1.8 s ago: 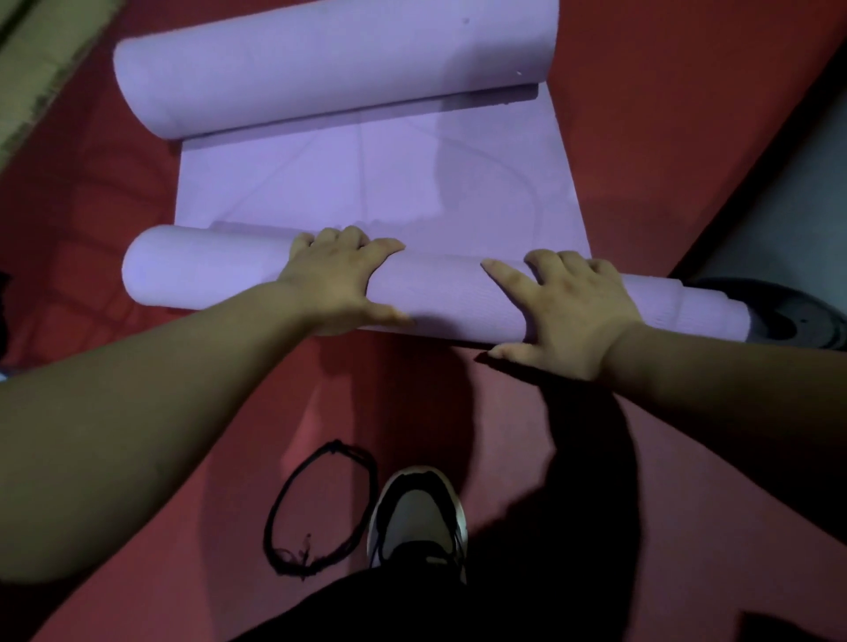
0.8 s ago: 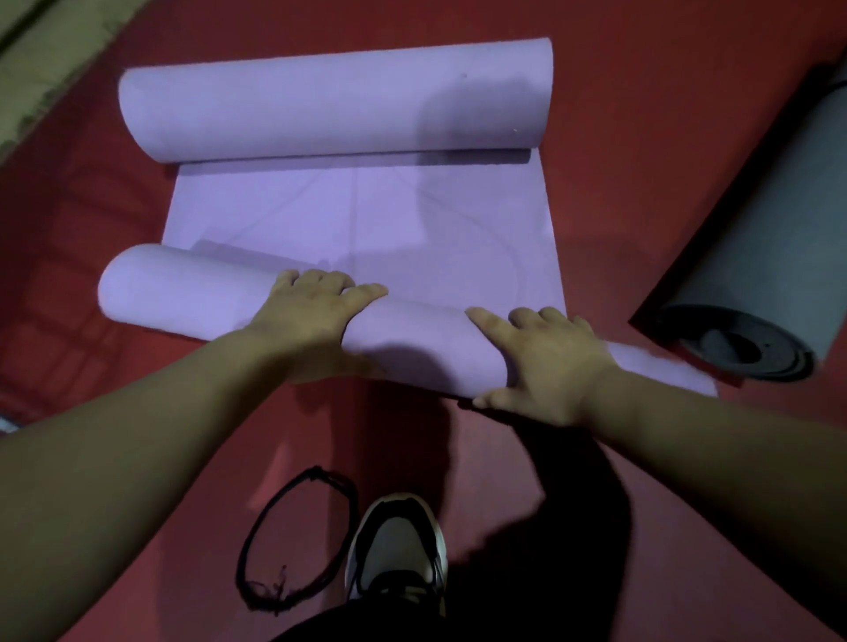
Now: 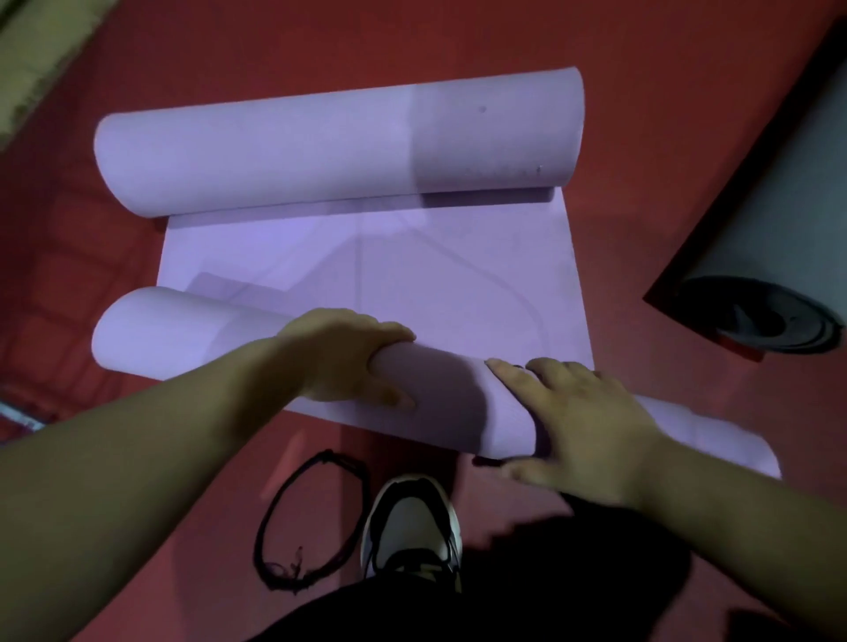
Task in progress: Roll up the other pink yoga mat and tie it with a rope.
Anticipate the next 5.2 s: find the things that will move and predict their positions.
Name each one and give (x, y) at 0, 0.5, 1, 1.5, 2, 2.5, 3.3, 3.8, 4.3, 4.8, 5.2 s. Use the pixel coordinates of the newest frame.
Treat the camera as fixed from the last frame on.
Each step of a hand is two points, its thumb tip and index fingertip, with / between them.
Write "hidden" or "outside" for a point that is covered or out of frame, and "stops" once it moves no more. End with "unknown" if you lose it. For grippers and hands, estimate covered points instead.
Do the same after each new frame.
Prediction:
pink yoga mat: (377, 271) (375, 267) (383, 263) (386, 258) (379, 245) (384, 245) (382, 334) (427, 338) (431, 320) (422, 314) (424, 317)
left hand: (411, 407)/(413, 341) (412, 415)/(399, 325) (414, 400)/(409, 309) (409, 392)/(402, 300) (395, 385)/(397, 285) (408, 369)/(408, 274) (439, 455)/(438, 370) (453, 384)/(436, 295) (446, 337)/(433, 272) (415, 386)/(416, 302) (406, 399)/(418, 309)
right hand: (502, 461)/(496, 358) (502, 436)/(497, 340) (500, 439)/(495, 341) (500, 427)/(492, 327) (502, 393)/(496, 293) (505, 400)/(497, 292) (535, 505)/(511, 383) (498, 445)/(499, 364) (504, 400)/(500, 363) (508, 344)/(511, 312) (491, 443)/(494, 334)

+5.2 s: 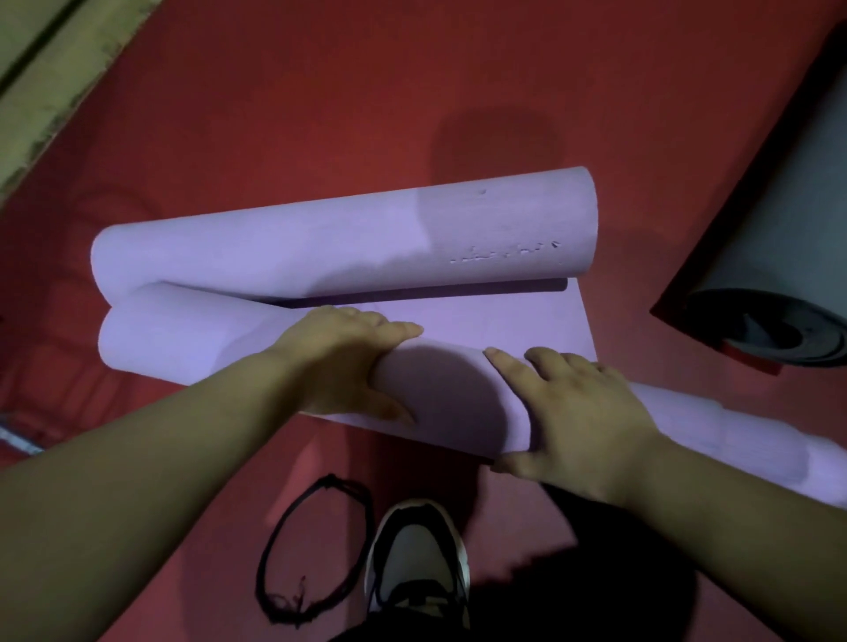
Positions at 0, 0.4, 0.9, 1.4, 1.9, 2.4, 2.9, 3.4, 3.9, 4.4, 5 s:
pink yoga mat: (423, 338) (421, 395) (425, 392) (426, 366) (425, 360) (436, 353) (430, 337) (435, 402) (429, 396) (425, 383) (432, 361)
left hand: (407, 423)/(418, 330) (435, 504)/(439, 395) (448, 427)/(423, 333) (452, 376)/(424, 298) (437, 373)/(410, 299) (433, 343)/(409, 276) (414, 424)/(421, 321) (438, 481)/(445, 386) (426, 349)/(393, 277) (426, 371)/(393, 290) (433, 405)/(406, 321)
right hand: (495, 468)/(496, 353) (536, 549)/(509, 410) (521, 477)/(501, 400) (517, 451)/(504, 395) (531, 381)/(541, 354) (501, 413)/(514, 346) (505, 417)/(506, 336) (526, 537)/(509, 407) (516, 445)/(507, 386) (527, 368)/(538, 335) (499, 390)/(523, 332)

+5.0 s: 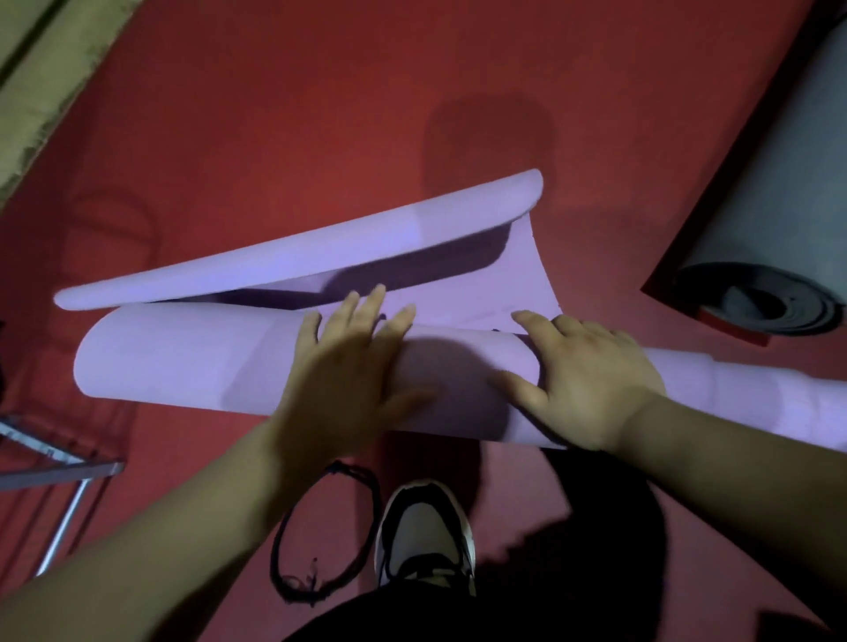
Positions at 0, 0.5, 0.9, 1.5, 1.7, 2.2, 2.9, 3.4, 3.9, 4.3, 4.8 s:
pink yoga mat: (430, 344) (434, 326) (438, 309) (435, 427) (433, 420) (437, 406) (447, 379) (433, 370) (400, 397) (340, 420) (330, 402)
left hand: (433, 386)/(403, 308) (432, 397)/(415, 295) (420, 393)/(409, 282) (417, 497)/(417, 381) (418, 470)/(413, 367) (427, 418)/(412, 353) (438, 310)/(408, 246) (436, 289)/(412, 263) (375, 320)/(364, 325) (282, 372)/(253, 352) (231, 342)/(112, 344)
right hand: (495, 369)/(517, 313) (501, 412)/(508, 301) (502, 380)/(506, 280) (515, 514)/(489, 410) (517, 488)/(486, 391) (515, 460)/(530, 376) (531, 337)/(554, 291) (531, 282)/(543, 272) (450, 338)/(460, 320) (344, 371)/(371, 359) (288, 330)/(337, 296)

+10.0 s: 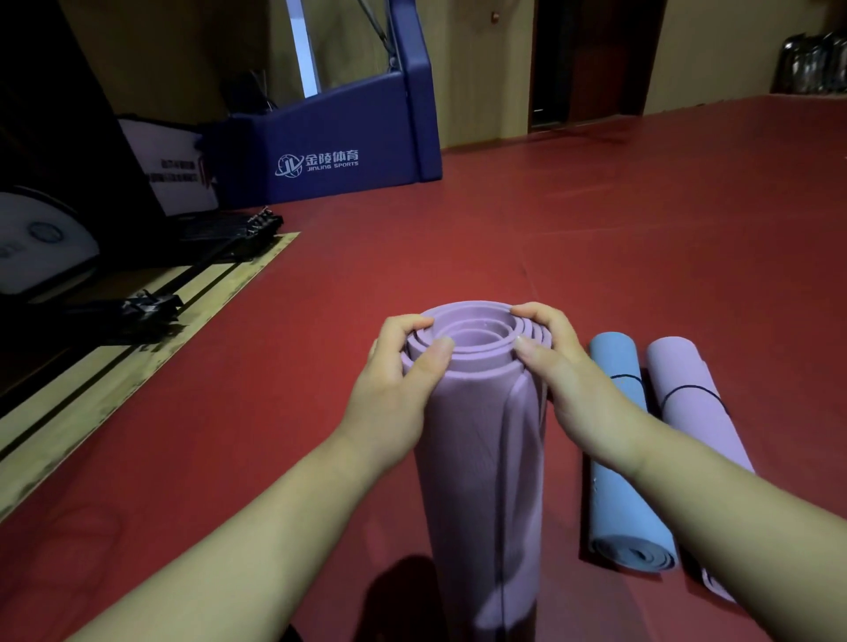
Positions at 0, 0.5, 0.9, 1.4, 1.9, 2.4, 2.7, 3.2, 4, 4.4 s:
pink yoga mat: (480, 477) (446, 477) (433, 475) (440, 476) (437, 486) (393, 490) (416, 502) (345, 573) (261, 636) (323, 522)
black rope loop: hidden hidden hidden hidden hidden hidden hidden hidden outside (196, 439)
left hand: (446, 344)/(441, 328) (406, 346)/(424, 331) (386, 341)/(408, 335) (411, 371)/(431, 348) (417, 378)/(426, 369) (348, 351)/(361, 325) (348, 349)/(369, 334) (179, 490)/(175, 492) outside (201, 455)/(193, 468)
right hand: (512, 340)/(504, 311) (471, 355)/(464, 318) (467, 424)/(466, 326) (498, 402)/(487, 354) (475, 399)/(456, 333) (377, 402)/(364, 357) (364, 393)/(344, 356) (222, 499)/(232, 474) outside/(175, 630) (261, 475)/(262, 437)

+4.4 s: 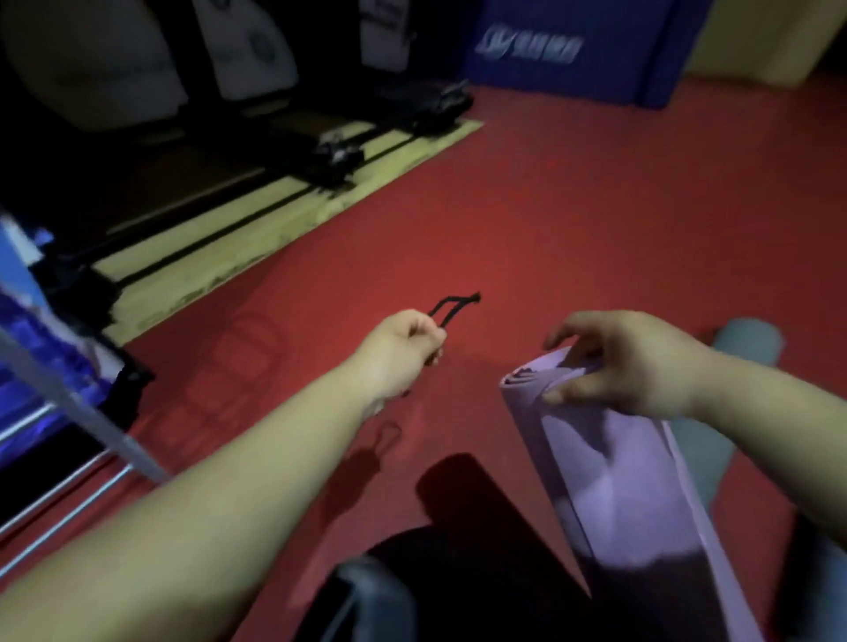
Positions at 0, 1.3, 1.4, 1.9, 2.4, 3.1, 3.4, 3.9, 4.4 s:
pink yoga mat: (629, 510) outside outside outside outside outside outside (843, 531) outside
black rope loop: (445, 318) outside outside outside outside outside outside (846, 521) outside
left hand: (440, 337)/(437, 350) outside outside outside outside outside outside (738, 558)/(776, 380) (811, 603)/(825, 407)
right hand: (547, 406)/(545, 355) outside outside outside outside outside outside outside outside

